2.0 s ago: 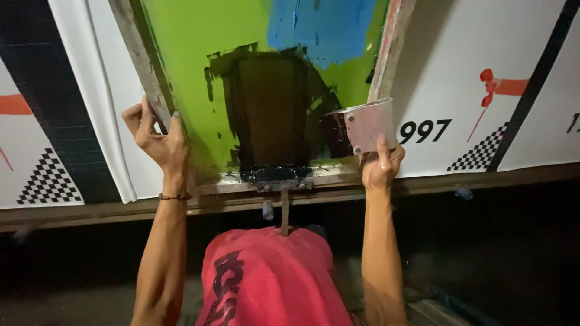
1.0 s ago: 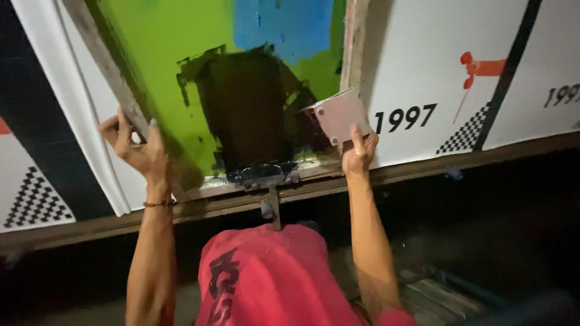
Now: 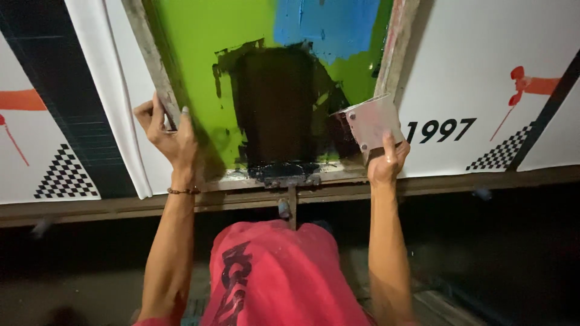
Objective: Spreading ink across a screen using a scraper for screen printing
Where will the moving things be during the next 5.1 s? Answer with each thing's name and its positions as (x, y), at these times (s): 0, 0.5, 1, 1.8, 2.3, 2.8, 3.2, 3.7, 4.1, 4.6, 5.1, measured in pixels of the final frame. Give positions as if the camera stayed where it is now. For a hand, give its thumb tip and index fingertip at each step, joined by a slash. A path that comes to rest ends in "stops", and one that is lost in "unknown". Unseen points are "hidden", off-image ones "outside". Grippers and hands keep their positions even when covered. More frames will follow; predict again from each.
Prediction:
green mesh printing screen with wooden frame: (272, 69) (276, 72) (276, 71) (274, 56) stops
small metal-handled squeegee: (368, 125) (367, 124) (359, 125) (267, 159) (295, 156) (290, 143) (280, 94) (284, 174) (278, 82) (283, 176) (281, 89)
left hand: (186, 110)/(156, 89) (187, 108)/(161, 87) (189, 108)/(152, 85) (251, 165)/(247, 155) (281, 162)/(276, 152) (272, 151)/(270, 139) (259, 107)/(261, 106) (267, 187)/(268, 185) (256, 95)/(254, 95) (268, 194)/(269, 186) (260, 103)/(260, 100)
right hand: (388, 132)/(382, 125) (385, 127)/(383, 121) (372, 135)/(395, 106) (278, 164)/(283, 157) (307, 161)/(308, 154) (305, 148)/(303, 139) (306, 107)/(299, 96) (303, 180)/(297, 174) (304, 98)/(298, 85) (302, 186)/(295, 176) (308, 109)/(301, 91)

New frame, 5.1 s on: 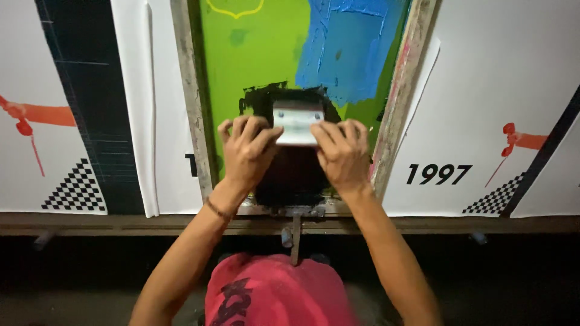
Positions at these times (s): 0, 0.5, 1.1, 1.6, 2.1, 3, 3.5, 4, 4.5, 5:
small metal-handled squeegee: (298, 124) (294, 207) (295, 119) (294, 191) (293, 210) (331, 186) (364, 162) (364, 163) (368, 160) (377, 159)
left hand: (278, 135)/(279, 132) (278, 219)/(280, 215) (275, 131)/(275, 130) (276, 204)/(278, 203) (277, 222)/(279, 220) (232, 170)/(222, 154) (209, 150)/(188, 133) (210, 153)/(188, 138) (209, 156)/(188, 137) (202, 146)/(181, 123)
right hand: (320, 143)/(315, 128) (314, 221)/(307, 208) (315, 134)/(311, 123) (312, 207)/(306, 194) (311, 222)/(304, 211) (336, 195)/(341, 187) (376, 175)/(384, 157) (378, 172)/(396, 152) (385, 165)/(387, 154) (396, 162)/(406, 163)

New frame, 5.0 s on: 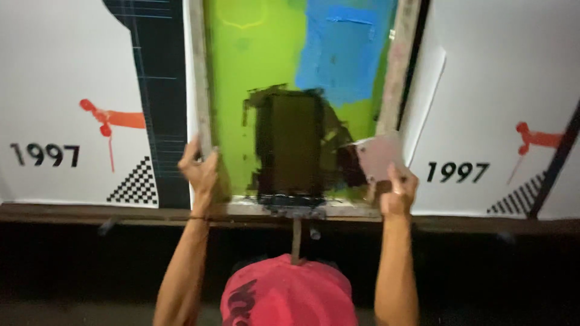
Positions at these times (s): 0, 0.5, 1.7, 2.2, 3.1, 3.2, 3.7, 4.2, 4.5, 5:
green mesh printing screen with wooden frame: (295, 92) (281, 93) (292, 98) (297, 114) (291, 103) (288, 100) (287, 97) stops
small metal-handled squeegee: (373, 159) (368, 163) (378, 166) (383, 162) (369, 162) (366, 162) (362, 167) stops
left hand: (216, 150)/(199, 130) (216, 155)/(199, 138) (224, 155)/(210, 141) (220, 152)/(205, 139) (219, 156)/(208, 138) (220, 157)/(208, 140) (219, 155)/(205, 139) stops
right hand: (390, 160)/(401, 163) (383, 165)/(384, 153) (395, 166)/(390, 167) (404, 173)/(402, 167) (384, 166)/(386, 153) (382, 166)/(386, 152) stops

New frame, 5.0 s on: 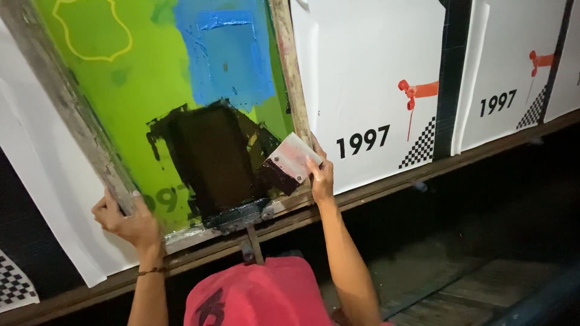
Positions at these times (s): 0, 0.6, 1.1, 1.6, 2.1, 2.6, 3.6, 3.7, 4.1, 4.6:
green mesh printing screen with wooden frame: (186, 109) (198, 129) (195, 134) (197, 126) (191, 120) stops
small metal-handled squeegee: (290, 162) (294, 162) (294, 164) (292, 162) (244, 197) (218, 204) (233, 191) (223, 179) (211, 150) (230, 202)
left hand: (131, 192)/(103, 183) (133, 191)/(107, 186) (134, 191)/(107, 186) (139, 191)/(109, 182) (169, 197)/(151, 185) (203, 216)/(201, 202) (220, 203)/(217, 191) (207, 193)/(206, 180) (189, 175)/(195, 162) (211, 221)/(219, 212)
right hand: (307, 157)/(311, 136) (305, 157)/(302, 141) (308, 161)/(306, 141) (305, 156)/(303, 138) (250, 203)/(248, 195) (236, 201)/(234, 197) (244, 192)/(249, 187) (242, 177)/(234, 170) (230, 154)/(228, 150) (246, 201)/(242, 199)

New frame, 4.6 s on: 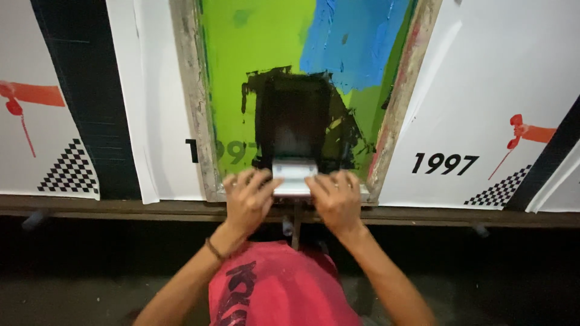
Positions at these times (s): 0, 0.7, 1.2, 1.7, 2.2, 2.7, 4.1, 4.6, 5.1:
small metal-handled squeegee: (295, 177) (288, 182) (301, 105) (296, 191) (295, 106) (294, 158) (326, 182) (366, 163) (369, 161)
left hand: (270, 189)/(280, 182) (264, 199)/(273, 189) (276, 118)/(286, 110) (275, 203)/(284, 196) (269, 121)/(277, 112) (271, 169)/(279, 165) (254, 174)/(247, 156) (211, 145)/(186, 128) (209, 145)/(188, 127)
right hand: (311, 182)/(307, 179) (303, 191)/(297, 186) (322, 112)/(318, 108) (311, 201)/(307, 193) (317, 113)/(312, 108) (311, 166)/(305, 160) (330, 193)/(337, 179) (378, 173)/(367, 177) (383, 168)/(391, 148)

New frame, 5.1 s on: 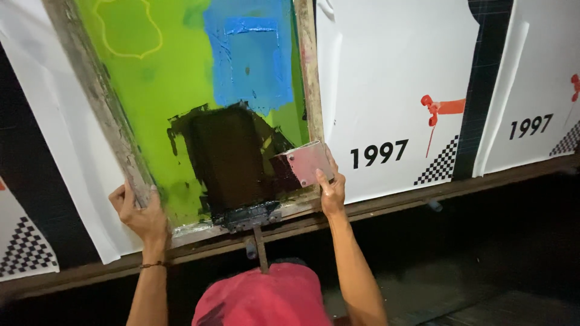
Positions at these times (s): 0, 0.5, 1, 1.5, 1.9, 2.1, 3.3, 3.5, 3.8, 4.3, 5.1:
green mesh printing screen with wooden frame: (207, 109) (218, 106) (223, 113) (219, 116) (223, 122) (220, 119) (209, 104) (208, 104) (203, 103) stops
small metal-handled squeegee: (304, 166) (312, 161) (315, 164) (313, 163) (319, 163) (317, 161) (300, 168) (299, 167) (299, 167) (299, 167) (287, 179)
left hand: (154, 188)/(128, 177) (157, 181)/(131, 166) (158, 183)/(134, 171) (152, 183)/(131, 169) (154, 183)/(131, 170) (150, 181)/(127, 168) (151, 181)/(131, 169) stops
right hand: (317, 169)/(322, 150) (323, 161)/(321, 164) (330, 164)/(329, 161) (321, 160)/(324, 160) (330, 161)/(336, 163) (332, 162)/(337, 165) (309, 166)/(306, 157) (311, 165)/(311, 157) (313, 166)/(310, 159) (312, 170)/(312, 161) (296, 187)/(295, 175)

